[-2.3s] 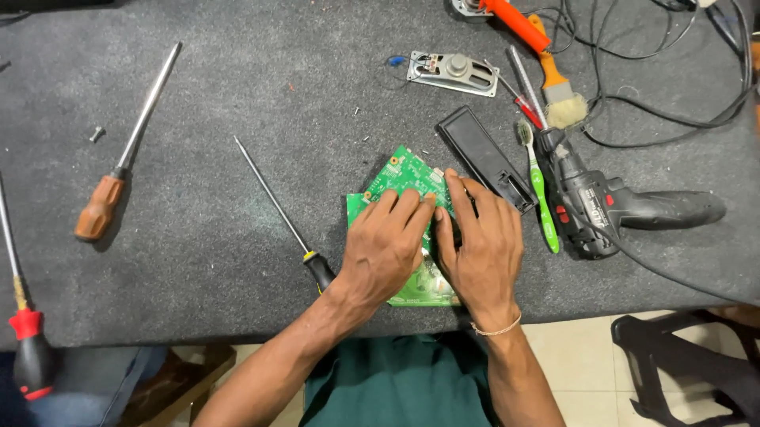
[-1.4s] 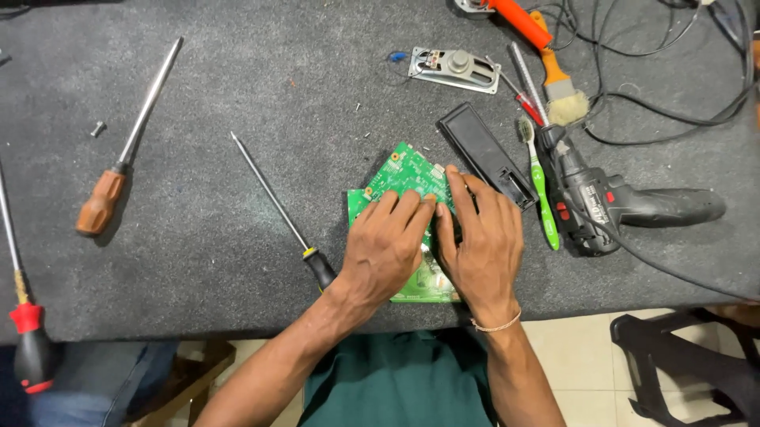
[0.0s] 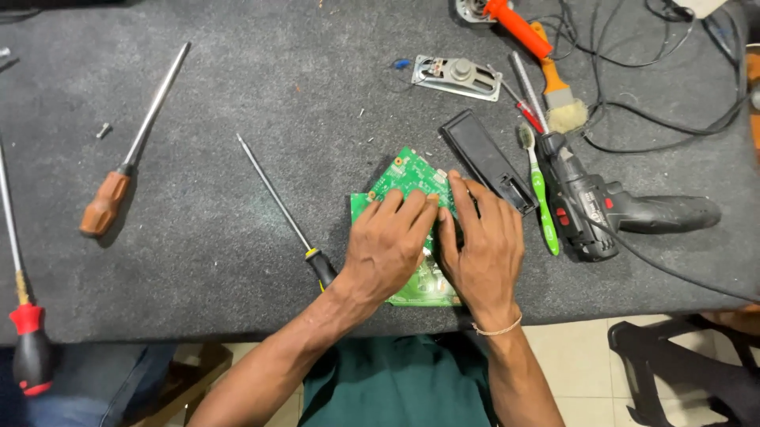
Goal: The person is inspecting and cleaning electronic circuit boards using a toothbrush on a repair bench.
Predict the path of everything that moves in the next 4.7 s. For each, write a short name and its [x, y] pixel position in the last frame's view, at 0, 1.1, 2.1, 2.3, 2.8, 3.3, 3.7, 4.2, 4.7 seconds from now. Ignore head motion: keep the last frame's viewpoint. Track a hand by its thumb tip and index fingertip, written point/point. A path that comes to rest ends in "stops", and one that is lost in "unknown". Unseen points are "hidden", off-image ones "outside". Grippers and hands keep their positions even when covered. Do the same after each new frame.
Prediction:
left hand: [415, 212]/[433, 204] [413, 214]/[429, 203] [413, 209]/[428, 198] [415, 202]/[430, 196] [410, 185]/[418, 180] [397, 179]/[400, 168] [394, 181]/[395, 170] [396, 184]/[397, 172] [397, 187]/[399, 174]
right hand: [441, 210]/[450, 174] [439, 209]/[451, 172] [441, 207]/[451, 172] [441, 208]/[451, 171] [444, 209]/[440, 178] [449, 203]/[455, 181] [467, 202]/[461, 188] [468, 209]/[445, 192] [469, 208]/[452, 194]

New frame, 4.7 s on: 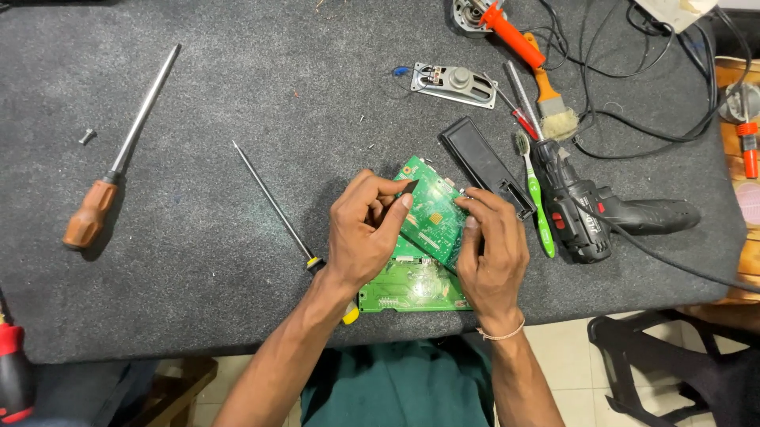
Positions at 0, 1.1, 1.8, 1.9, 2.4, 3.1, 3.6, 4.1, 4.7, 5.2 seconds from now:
green and white toothbrush: [536, 195] [536, 195] [534, 194] [534, 197] [536, 221] [481, 231] [470, 241] [495, 230] [472, 244] [477, 230]
left hand: [406, 197]/[407, 183] [403, 196]/[405, 194] [402, 197]/[402, 196] stops
right hand: [476, 217]/[459, 202] [497, 272]/[511, 253] [531, 248]/[552, 221] [529, 246]/[546, 225] [542, 263]/[550, 261] [503, 277]/[500, 249] [517, 278]/[496, 250] [522, 269]/[513, 246] [504, 268]/[494, 250] [504, 261]/[498, 244]

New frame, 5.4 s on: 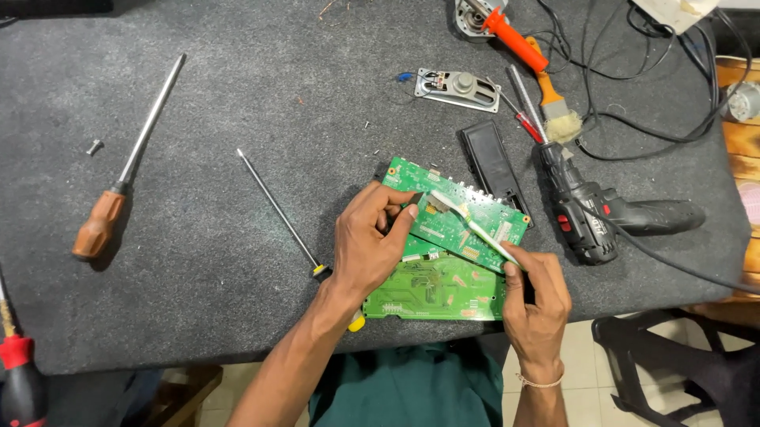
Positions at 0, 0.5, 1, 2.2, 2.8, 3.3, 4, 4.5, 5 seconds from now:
green and white toothbrush: [482, 234] [483, 233] [483, 231] [484, 230] [484, 230] [484, 230] [499, 233] [526, 275] [552, 392]
right hand: [511, 264]/[504, 246] [511, 263]/[504, 245] [513, 262]/[505, 244] [512, 261]/[504, 244] [512, 261]/[504, 243] [511, 262]/[505, 244] [524, 264]/[525, 253] [550, 296]/[562, 289] [589, 358]/[576, 394]

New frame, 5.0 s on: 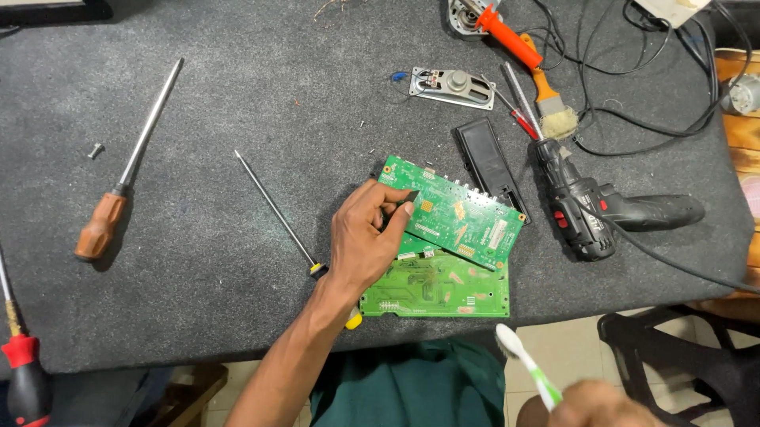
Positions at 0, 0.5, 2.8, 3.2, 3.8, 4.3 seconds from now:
green and white toothbrush: [549, 389] [486, 416] [613, 321] [518, 243] [497, 235] [502, 233]
right hand: [586, 355]/[573, 391] [525, 393]/[522, 406] [623, 352]/[651, 362] [467, 216]/[466, 203] [451, 211]/[448, 201] [454, 209]/[450, 199]

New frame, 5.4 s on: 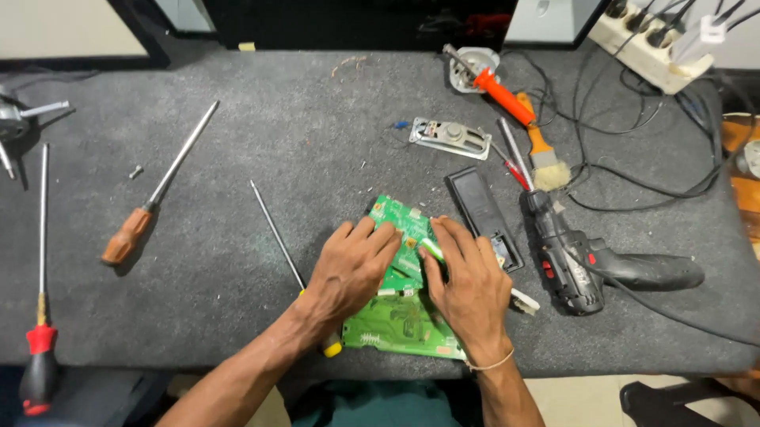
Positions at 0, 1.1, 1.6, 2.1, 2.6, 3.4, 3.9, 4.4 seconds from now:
left hand: [383, 241]/[393, 243] [389, 240]/[384, 251] [393, 246]/[383, 259] [388, 242]/[384, 257] [389, 239]/[382, 258] [396, 239]/[389, 258] stops
right hand: [419, 246]/[432, 225] [425, 247]/[432, 221] [429, 248]/[435, 223] stops

